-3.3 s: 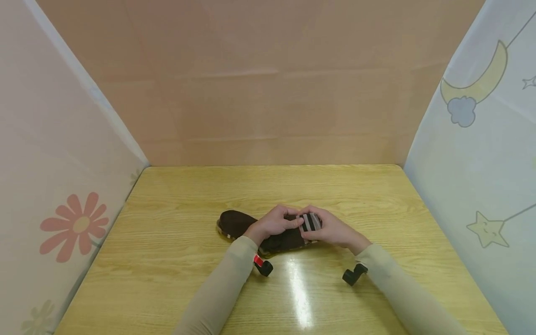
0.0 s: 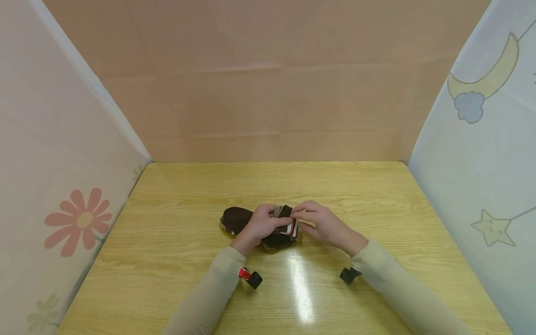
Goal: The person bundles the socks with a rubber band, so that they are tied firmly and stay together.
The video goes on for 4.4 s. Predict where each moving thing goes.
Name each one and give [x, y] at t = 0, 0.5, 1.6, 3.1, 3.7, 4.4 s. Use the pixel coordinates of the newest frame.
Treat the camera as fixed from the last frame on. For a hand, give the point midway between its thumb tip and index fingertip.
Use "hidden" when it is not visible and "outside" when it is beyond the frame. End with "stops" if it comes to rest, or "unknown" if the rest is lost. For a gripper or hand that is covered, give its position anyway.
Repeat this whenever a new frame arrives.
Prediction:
thin rubber band: hidden hidden hidden [309, 214] [301, 222] [301, 225]
left hand: [295, 220] [293, 220] [293, 220] [294, 221] [298, 222] [307, 227]
right hand: [299, 223] [296, 224] [324, 232] [307, 212] [300, 221] [301, 222]

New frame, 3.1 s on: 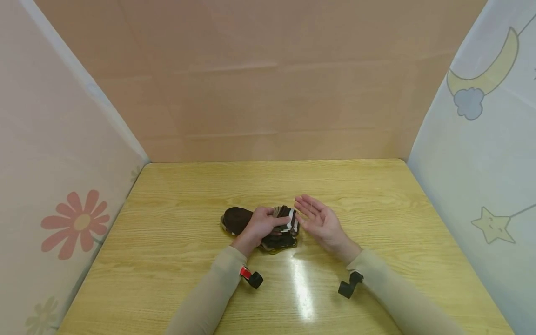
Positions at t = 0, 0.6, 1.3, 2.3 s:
thin rubber band: [308, 213] [300, 222] [300, 225] [302, 226]
left hand: [293, 220] [297, 222] [306, 227] [302, 229]
right hand: [306, 212] [298, 221] [300, 221] [306, 227]

